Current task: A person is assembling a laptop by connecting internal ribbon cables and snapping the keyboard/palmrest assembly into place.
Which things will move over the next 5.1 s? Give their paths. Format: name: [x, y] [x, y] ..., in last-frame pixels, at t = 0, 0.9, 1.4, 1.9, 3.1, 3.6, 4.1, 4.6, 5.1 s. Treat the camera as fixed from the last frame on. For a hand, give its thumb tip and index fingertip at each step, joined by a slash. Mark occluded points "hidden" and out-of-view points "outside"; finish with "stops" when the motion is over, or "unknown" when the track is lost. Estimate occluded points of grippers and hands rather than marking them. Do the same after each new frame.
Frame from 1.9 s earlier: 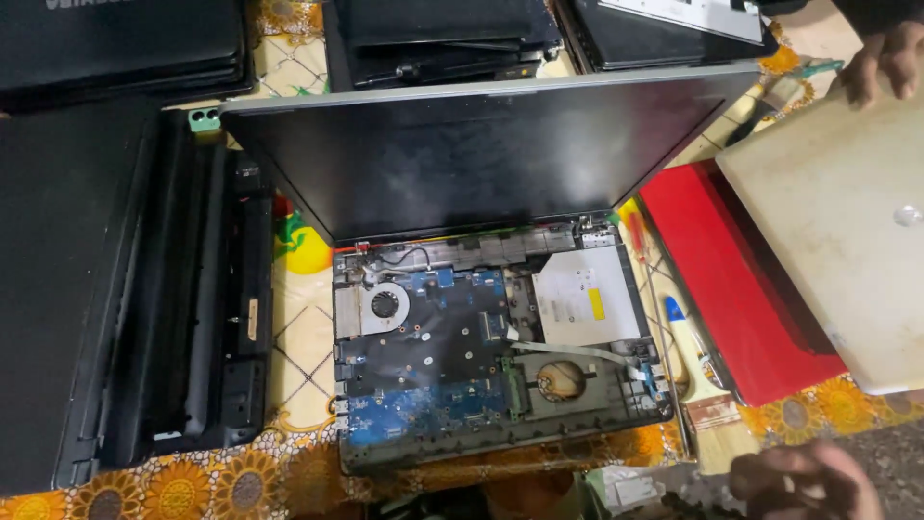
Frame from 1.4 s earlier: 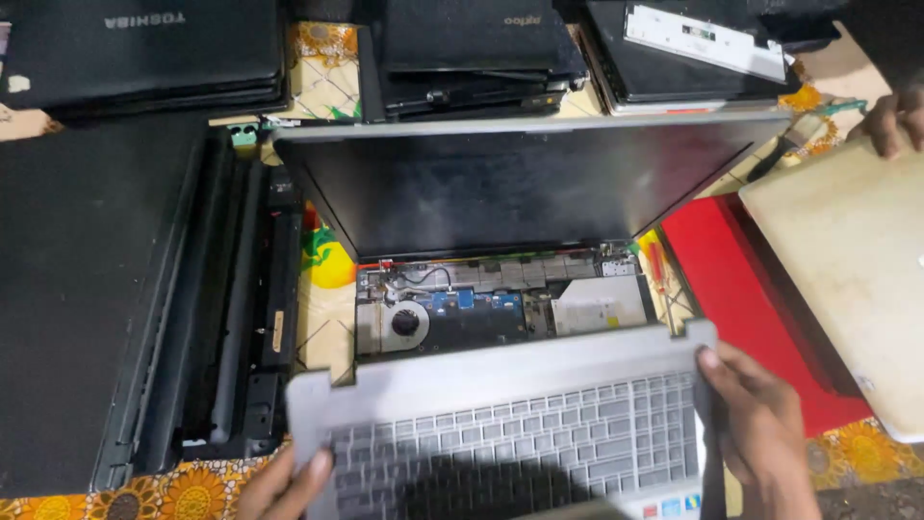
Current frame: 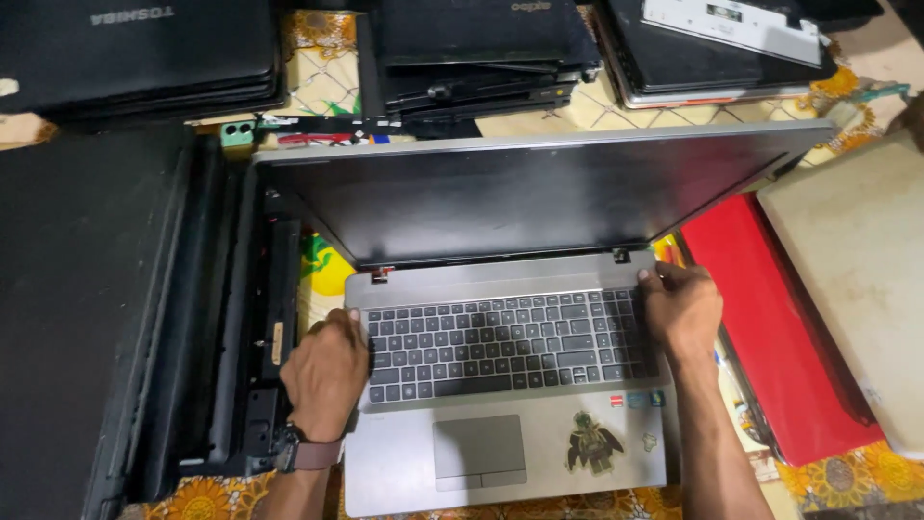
left hand: [354, 317]/[347, 336] [357, 315]/[353, 328] [352, 316]/[352, 328] [354, 315]/[353, 335] [350, 312]/[356, 326] [360, 309]/[355, 324] [356, 311]/[354, 300] [367, 277]/[365, 294] [366, 270]/[366, 275]
right hand: [645, 273]/[659, 268] [653, 277]/[662, 268] [655, 279]/[649, 284] [647, 278]/[653, 266] [635, 273]/[652, 269] [635, 273]/[652, 288] [634, 272]/[656, 289] [633, 272]/[653, 284] [630, 276]/[654, 261]

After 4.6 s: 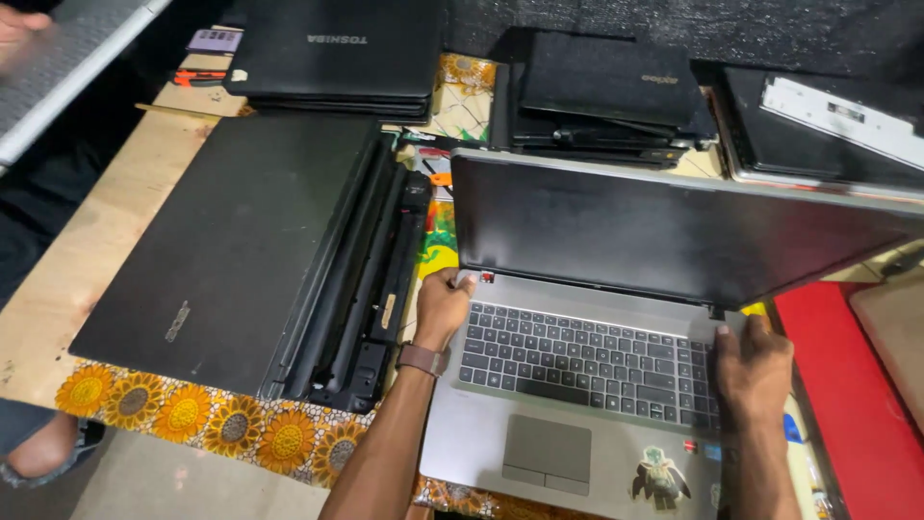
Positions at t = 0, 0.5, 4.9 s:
silver keyboard/palmrest assembly with stickers: [580, 390] [577, 388] [615, 386]
left hand: [470, 277]/[465, 291] [469, 271]/[465, 277] [477, 269]/[476, 268]
right hand: [723, 326]/[742, 342] [720, 329]/[744, 321] unknown

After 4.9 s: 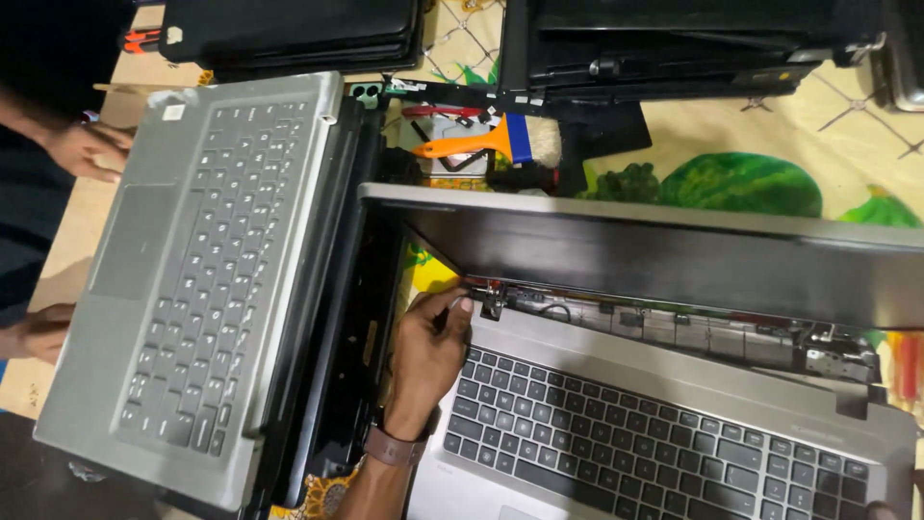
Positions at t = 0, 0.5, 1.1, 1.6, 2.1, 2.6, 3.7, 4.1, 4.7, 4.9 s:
silver keyboard/palmrest assembly with stickers: [650, 469] [652, 445] [643, 466] [638, 443] [633, 443] [632, 436] [623, 442] [618, 440] [627, 452] [625, 447]
left hand: [466, 295]/[469, 288] [471, 291]/[468, 284] [446, 325]/[449, 316] [454, 304]/[454, 311] [448, 315]/[443, 334] [473, 297]/[456, 285] [468, 297]/[453, 282] [457, 309]/[454, 285] [447, 305]/[451, 292] [457, 298]/[461, 290]

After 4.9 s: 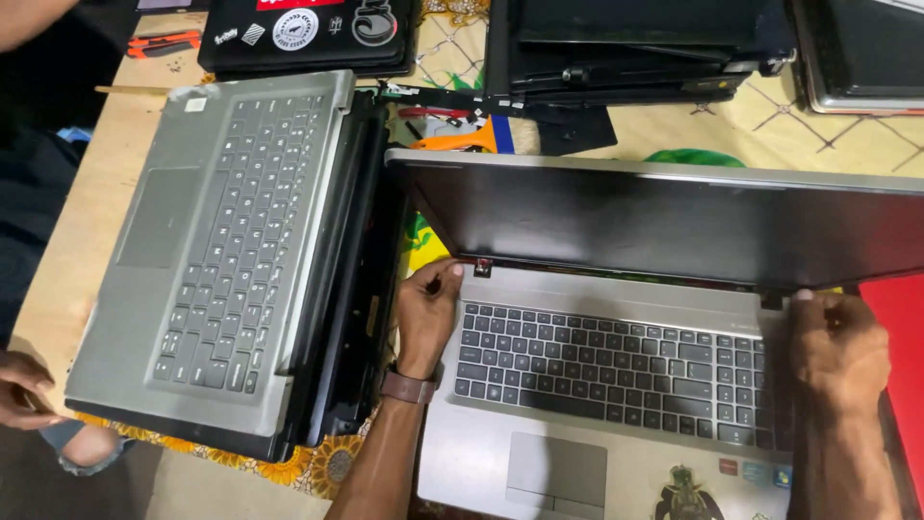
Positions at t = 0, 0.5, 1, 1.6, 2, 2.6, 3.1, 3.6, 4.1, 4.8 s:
silver keyboard/palmrest assembly with stickers: [609, 397] [610, 396] [607, 391] [627, 403] [618, 398] [634, 419] [636, 417] [651, 426] [659, 428] [679, 435]
open gray laptop (screen and base): [624, 260] [624, 260] [624, 260] [624, 260] [624, 260] [624, 260] [624, 260] [634, 262] [639, 265] [645, 272]
left hand: [458, 270]/[460, 265] [461, 268]/[466, 273] [457, 266]/[462, 280] [467, 501]/[411, 396] [444, 500]/[427, 407] [467, 499]/[442, 409] [456, 469]/[444, 472] [442, 463]/[425, 455] [437, 452]/[441, 439] [475, 459]/[476, 519]
right hand: [804, 296]/[806, 309] [801, 293]/[801, 315] [808, 293]/[799, 324] outside outside outside outside outside outside outside

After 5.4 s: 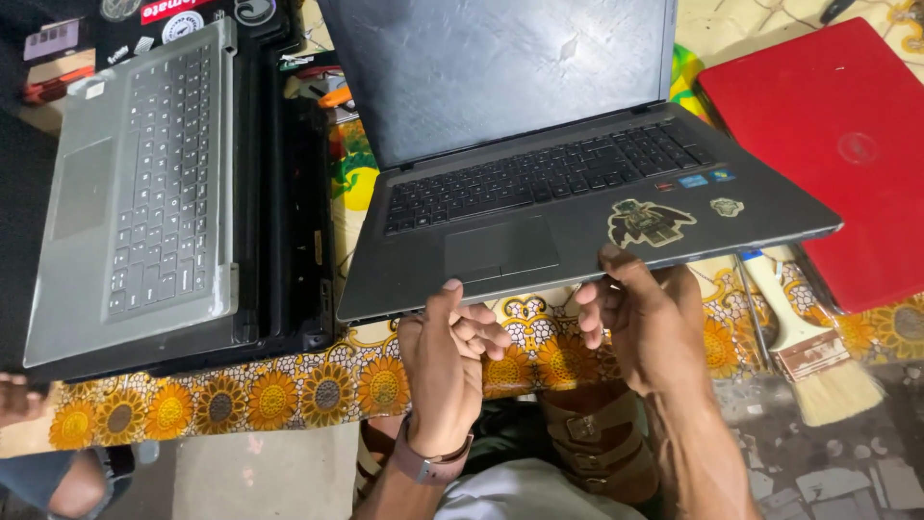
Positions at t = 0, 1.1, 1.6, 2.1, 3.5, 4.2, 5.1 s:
silver keyboard/palmrest assembly with stickers: [563, 202] [533, 222] [532, 233] [519, 242] [528, 245] [512, 240] [504, 252]
open gray laptop (screen and base): [523, 121] [516, 122] [523, 129] [517, 139] stops
left hand: [453, 290]/[482, 317] [472, 297]/[483, 322] [518, 321]/[527, 318] [466, 319]/[477, 328] [497, 327]/[499, 332] [497, 316]/[503, 331] [516, 315]/[532, 322]
right hand: [605, 254]/[605, 288] [679, 284]/[696, 292] [754, 251]/[694, 262] [684, 262]/[673, 273] [721, 200]/[680, 222] [673, 157]/[666, 179] [649, 162]/[677, 133]

